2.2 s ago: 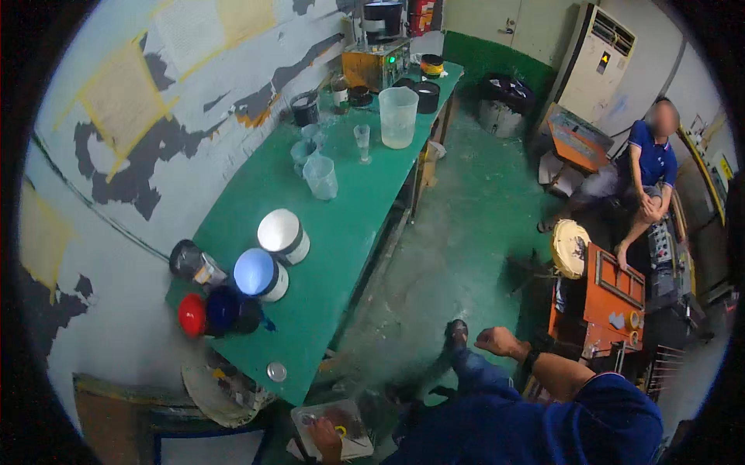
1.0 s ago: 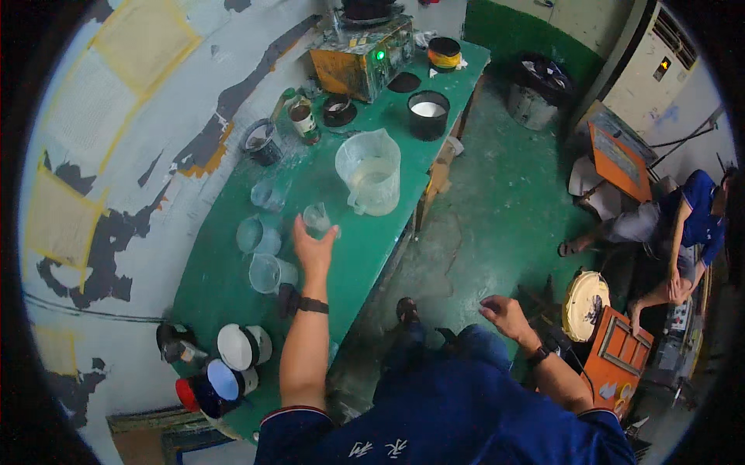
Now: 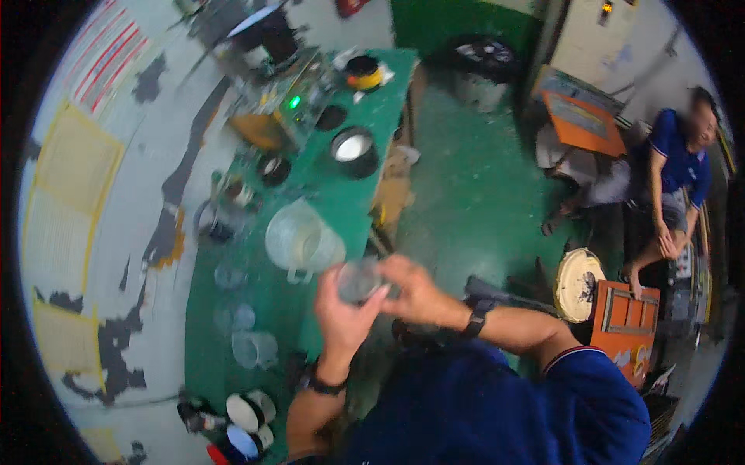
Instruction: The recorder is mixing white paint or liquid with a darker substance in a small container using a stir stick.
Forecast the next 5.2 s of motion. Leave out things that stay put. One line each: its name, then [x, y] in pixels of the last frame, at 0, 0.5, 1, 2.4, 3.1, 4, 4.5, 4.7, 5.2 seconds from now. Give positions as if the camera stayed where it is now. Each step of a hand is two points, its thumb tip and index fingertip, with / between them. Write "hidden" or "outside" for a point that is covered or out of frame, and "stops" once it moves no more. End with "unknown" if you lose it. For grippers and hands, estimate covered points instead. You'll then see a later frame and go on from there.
small clear conical measuring cup: [360, 282] [397, 180] [413, 145] [360, 210] [350, 222] [342, 223] [335, 221] stops
large translucent plastic pitcher: [303, 239] [303, 239] [299, 241] [284, 242] [286, 250] [279, 249] stops
left hand: [382, 288]/[349, 263] [297, 284]/[283, 282] [282, 271]/[289, 276] [182, 266]/[194, 264] [185, 255]/[192, 271] [175, 256]/[175, 277] [166, 256]/[170, 275] stops
right hand: [374, 301]/[371, 270] [388, 215]/[390, 178] [403, 185]/[414, 146] [375, 240]/[377, 200] [365, 248]/[366, 209] [356, 252]/[358, 213] [348, 251]/[351, 210] stops

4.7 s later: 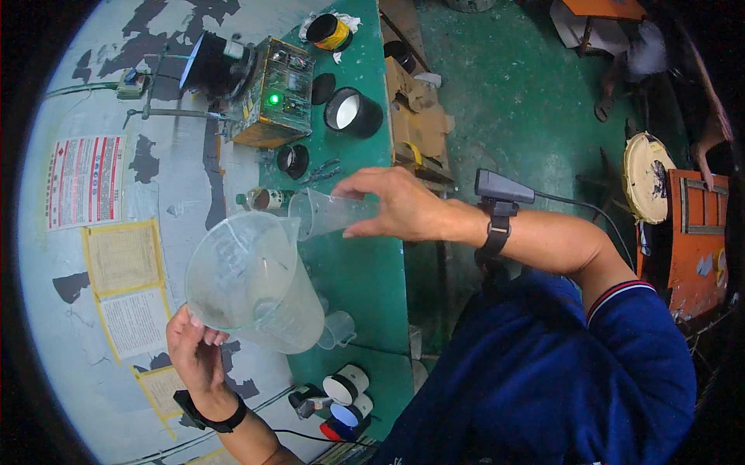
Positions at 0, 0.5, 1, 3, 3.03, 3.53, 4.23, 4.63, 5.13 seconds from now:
small clear conical measuring cup: [325, 214] [324, 215] [321, 216] [225, 118] [224, 114] [228, 57] [251, 47] [302, 139] [339, 136]
large translucent plastic pitcher: [254, 281] [255, 281] [254, 283] [302, 278] stops
left hand: [192, 313]/[205, 322] [194, 312]/[206, 322] [196, 314]/[208, 319] [253, 178]/[229, 162] [251, 163]/[227, 148] [255, 65]/[238, 58] [279, 50]/[261, 50] [318, 139]/[303, 136] [346, 147]/[332, 143]
right hand: [351, 235]/[338, 194] [348, 236]/[335, 195] [347, 235]/[334, 197] [241, 158]/[235, 85] [240, 153]/[235, 79] [251, 80]/[240, 20] [282, 70]/[264, 10] [441, 82]/[436, 65] [420, 110]/[416, 96]

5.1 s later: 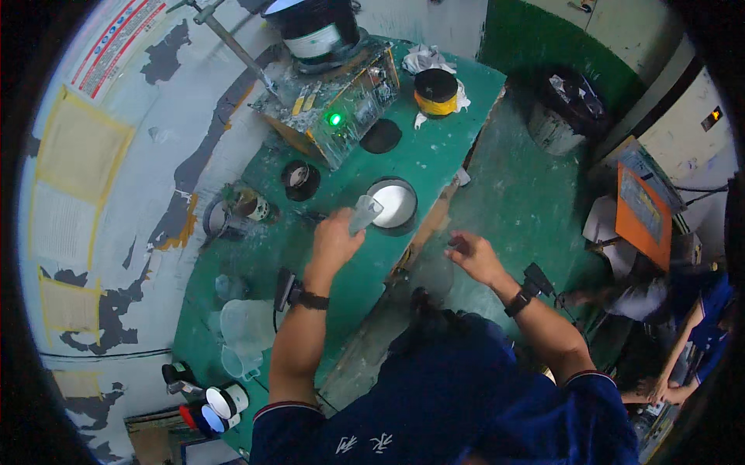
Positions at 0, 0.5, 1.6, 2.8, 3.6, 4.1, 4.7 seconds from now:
small clear conical measuring cup: [363, 215] [361, 219] [375, 198] [208, 347] hidden hidden hidden
wooden-handled metal stirring spatula: hidden hidden hidden [242, 192] [233, 195] [227, 196] [187, 206]
left hand: [361, 231]/[351, 215] [356, 236]/[345, 222] [356, 204]/[356, 196] [213, 340]/[207, 349] [227, 235]/[213, 232] [232, 203]/[231, 186] [191, 227]/[188, 226]
right hand: [447, 255]/[453, 235] [417, 241]/[421, 216] [427, 240]/[426, 218] [400, 296]/[398, 289] [436, 305]/[437, 298] [451, 323]/[453, 314] [440, 316]/[443, 307]

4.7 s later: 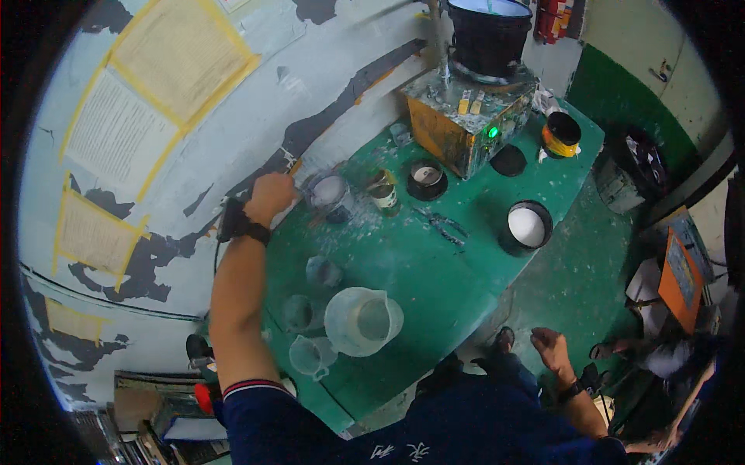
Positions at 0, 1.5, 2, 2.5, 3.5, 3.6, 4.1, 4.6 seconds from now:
wooden-handled metal stirring spatula: [292, 169] [295, 222] [286, 221] [280, 241] [275, 239] [264, 227] [293, 237] [273, 228]
left hand: [291, 193]/[285, 191] [276, 254]/[271, 242] [269, 234]/[275, 242] [257, 250]/[267, 259] [257, 261]/[264, 266] [251, 252]/[250, 244] [275, 272]/[272, 253] [257, 264]/[258, 250]
right hand: [534, 339]/[535, 332] [523, 342]/[525, 335] [525, 340]/[527, 333] [523, 341]/[525, 335] [525, 341]/[528, 336] [518, 338]/[520, 333] [534, 342]/[535, 335] [523, 333]/[527, 329]

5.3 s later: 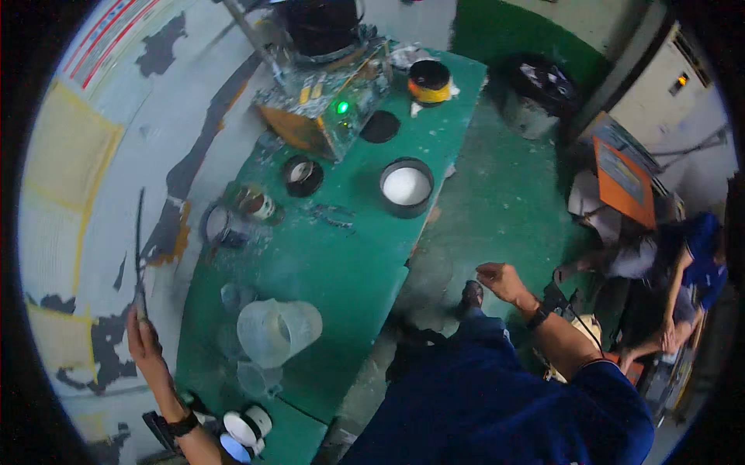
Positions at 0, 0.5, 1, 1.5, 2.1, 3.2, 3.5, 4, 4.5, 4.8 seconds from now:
black tub of white paint: [406, 187] [406, 187] [406, 187] [406, 187] [402, 192] [363, 291] stops
wooden-handled metal stirring spatula: [140, 273] [365, 199] [418, 136] [409, 153] [414, 158] [372, 277] [349, 273] [340, 263] [339, 260] [341, 287]
left hand: [142, 324]/[139, 309] [352, 208]/[343, 201] [435, 159]/[414, 147] [412, 241]/[373, 235] [431, 195]/[380, 216] [393, 272]/[349, 308] [395, 271]/[349, 312] stops
right hand: [481, 278]/[480, 269] [520, 208]/[516, 200] [432, 173]/[423, 158] [412, 152]/[404, 142] [411, 144]/[409, 148] [376, 274]/[365, 272] [349, 265]/[337, 263] [337, 259]/[331, 256] [327, 252]/[323, 250] [348, 278]/[332, 284]

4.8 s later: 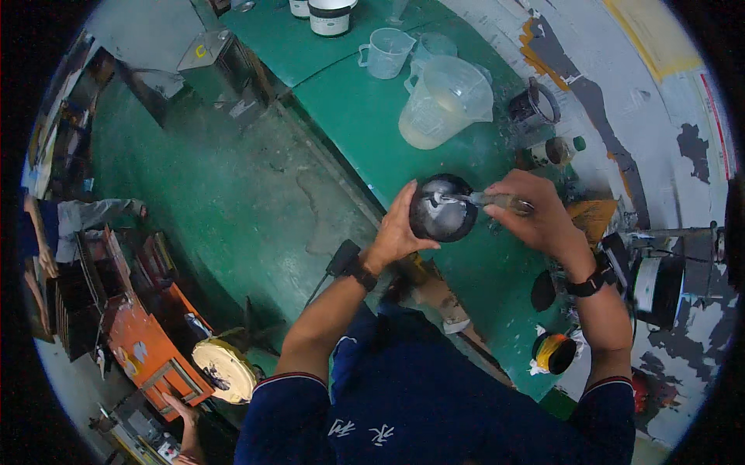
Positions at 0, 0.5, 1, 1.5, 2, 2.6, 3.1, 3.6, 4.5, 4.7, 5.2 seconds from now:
wooden-handled metal stirring spatula: [485, 200] [499, 216] [497, 194] [496, 201] [504, 200] [493, 191] [494, 217] [484, 194] [483, 198] [465, 214] [490, 227]
right hand: [491, 213]/[493, 193] [515, 204]/[511, 206] [510, 193]/[510, 183] [507, 195]/[506, 189] [524, 200]/[523, 185] [504, 192]/[506, 182] [511, 203]/[506, 203] [494, 198]/[493, 185] [488, 211]/[485, 192] [463, 228]/[454, 208] [495, 240]/[490, 220]

